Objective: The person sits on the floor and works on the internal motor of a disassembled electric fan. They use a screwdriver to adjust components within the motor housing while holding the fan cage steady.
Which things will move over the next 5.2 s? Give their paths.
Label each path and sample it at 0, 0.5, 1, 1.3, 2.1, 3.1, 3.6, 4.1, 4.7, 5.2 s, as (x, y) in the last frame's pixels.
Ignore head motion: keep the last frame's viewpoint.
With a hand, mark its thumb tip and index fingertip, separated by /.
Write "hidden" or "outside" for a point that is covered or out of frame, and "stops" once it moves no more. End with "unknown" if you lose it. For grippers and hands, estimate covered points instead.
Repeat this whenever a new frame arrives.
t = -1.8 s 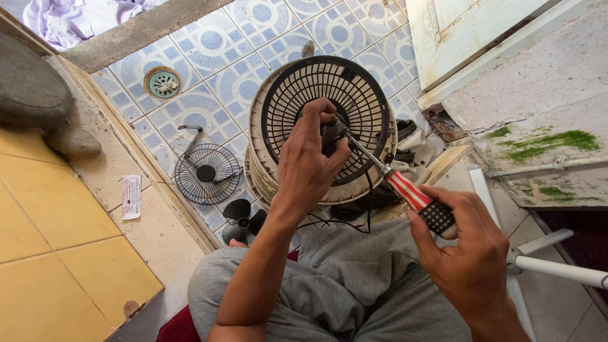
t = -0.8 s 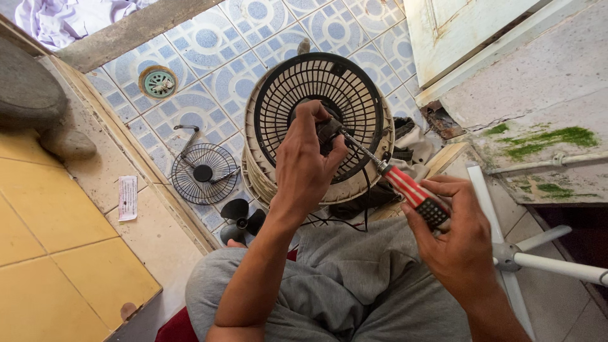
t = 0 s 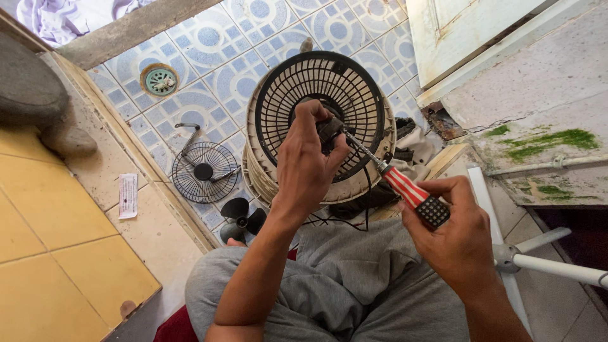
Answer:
left hand: (341, 133)/(321, 116) (339, 133)/(317, 115) (341, 132)/(318, 115) (341, 131)/(319, 116) (341, 132)/(318, 116) (343, 134)/(316, 116) (344, 134)/(316, 113) (344, 135)/(319, 116) (344, 136)/(316, 113) (343, 140)/(318, 98)
right hand: (400, 203)/(430, 180) (402, 196)/(419, 182) (408, 192)/(423, 174) (406, 194)/(419, 176) (418, 191)/(426, 177) (404, 209)/(429, 188) (407, 204)/(418, 189) (405, 201)/(408, 202) (401, 205)/(417, 182) (406, 202)/(420, 181)

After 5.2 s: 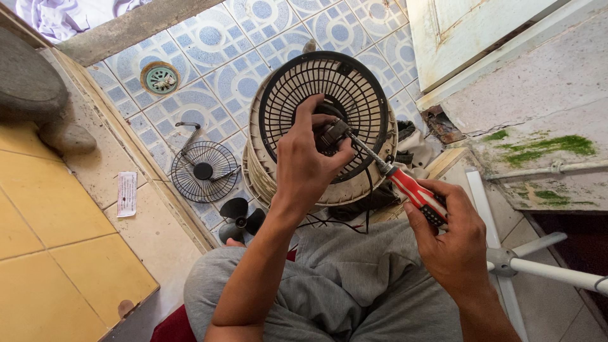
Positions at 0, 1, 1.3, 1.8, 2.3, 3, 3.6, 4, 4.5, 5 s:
screwdriver with stars-and-stripes handle: (403, 183) (401, 187) (403, 190) (404, 189) (404, 191) (399, 195) stops
left hand: (347, 141)/(322, 99) (347, 141)/(332, 123) (346, 144)/(332, 122) (347, 143)/(331, 121) (345, 145)/(331, 124) (345, 144)/(333, 122) stops
right hand: (408, 204)/(423, 184) (405, 207)/(419, 188) (406, 208)/(420, 188) (406, 209)/(421, 189) (406, 212)/(423, 191) (414, 210)/(411, 205) (402, 211)/(418, 194) (409, 212)/(411, 201) (402, 217)/(407, 199) (399, 218)/(422, 193)

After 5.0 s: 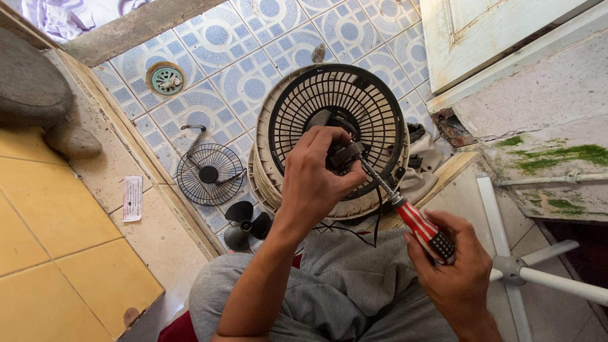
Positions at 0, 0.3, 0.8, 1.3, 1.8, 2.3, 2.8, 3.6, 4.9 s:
screwdriver with stars-and-stripes handle: (409, 215) (405, 214) (408, 212) (414, 211) (414, 210) (413, 209) (414, 220) (415, 223) (419, 227)
black fan cage with motor: (336, 132) (334, 130) (335, 131) (337, 132) (338, 133) (334, 130) (327, 123) stops
left hand: (358, 162)/(345, 140) (356, 160)/(344, 140) (357, 162)/(344, 140) (359, 163)/(346, 138) (359, 161)/(342, 129) (356, 160)/(340, 129) (349, 158)/(333, 130) (350, 159)/(337, 132) (351, 158)/(332, 122)
right hand: (407, 235)/(432, 211) (404, 233)/(426, 217) (417, 228)/(416, 216) (416, 227)/(429, 211) (410, 226)/(434, 211) (408, 222)/(434, 207) (410, 231)/(432, 216) (403, 234)/(422, 213) (413, 238)/(444, 226)

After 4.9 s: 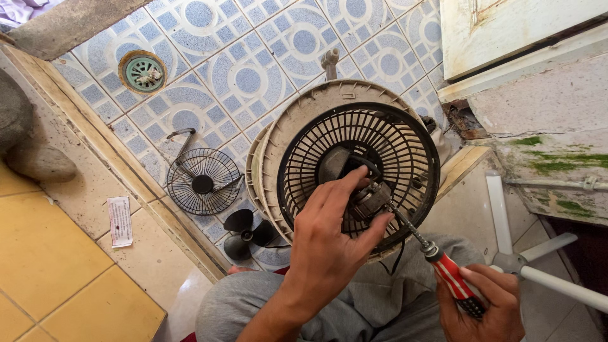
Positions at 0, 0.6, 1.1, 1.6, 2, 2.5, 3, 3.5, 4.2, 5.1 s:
screwdriver with stars-and-stripes handle: (444, 265) (446, 266) (443, 267) (442, 269) (445, 268) (444, 267) (451, 264) (449, 263) (454, 255) (459, 252)
left hand: (385, 218)/(361, 171) (382, 216)/(361, 184) (381, 215)/(366, 185) (382, 217)/(366, 184) (380, 216)/(365, 182) (382, 216)/(366, 184) (380, 217)/(365, 185) (381, 215)/(360, 182) (387, 215)/(367, 177) (375, 217)/(364, 174)
right hand: (436, 274)/(473, 269) (443, 282)/(471, 274) (439, 286)/(467, 274) (437, 281)/(462, 269) (446, 284)/(460, 271) (462, 278)/(452, 273) (457, 295)/(459, 263) (443, 276)/(471, 263) (452, 270)/(473, 252) (462, 271)/(481, 253)

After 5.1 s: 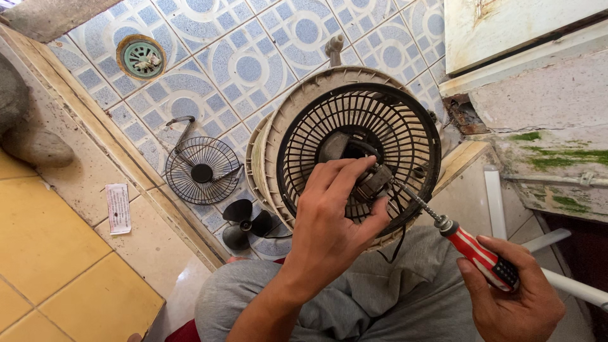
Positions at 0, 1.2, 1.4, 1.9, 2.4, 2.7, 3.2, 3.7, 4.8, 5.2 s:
right hand: (464, 259)/(484, 242) (461, 260)/(477, 241) (457, 259)/(475, 240) (453, 259)/(471, 240) (457, 262)/(471, 244) (457, 264)/(473, 245) (457, 263)/(474, 245) (458, 264)/(475, 245) (454, 264)/(474, 244) (457, 267)/(480, 250)

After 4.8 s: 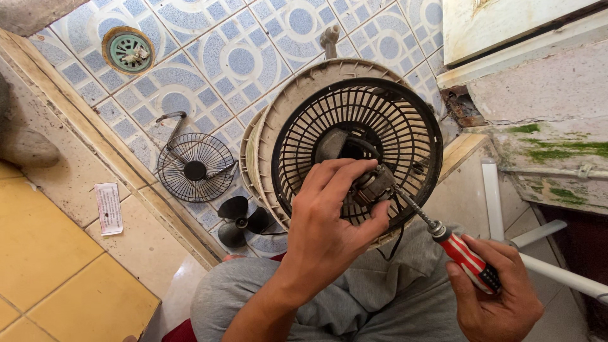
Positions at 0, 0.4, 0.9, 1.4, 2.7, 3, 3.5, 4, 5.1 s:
screwdriver with stars-and-stripes handle: (454, 246) (457, 248) (457, 248) (454, 247) (453, 248) (462, 239) (451, 237) (450, 237) (462, 234)
black fan cage with motor: (357, 157) (357, 158) (358, 158) (357, 157) (358, 157) (356, 162) (356, 171) (348, 165) (353, 165)
left hand: (383, 204)/(372, 162) (381, 204)/(372, 164) (385, 202)/(363, 163) (384, 202)/(365, 163) (383, 201)/(371, 166) (384, 200)/(367, 167) (382, 201)/(363, 175) (377, 201)/(360, 177) (383, 206)/(370, 156)
right hand: (451, 261)/(471, 242) (453, 265)/(477, 247) (451, 261)/(475, 245) (451, 260)/(473, 243) (460, 262)/(471, 240) (463, 260)/(492, 241) (455, 260)/(476, 236) (447, 258)/(472, 239) (467, 249)/(481, 230)

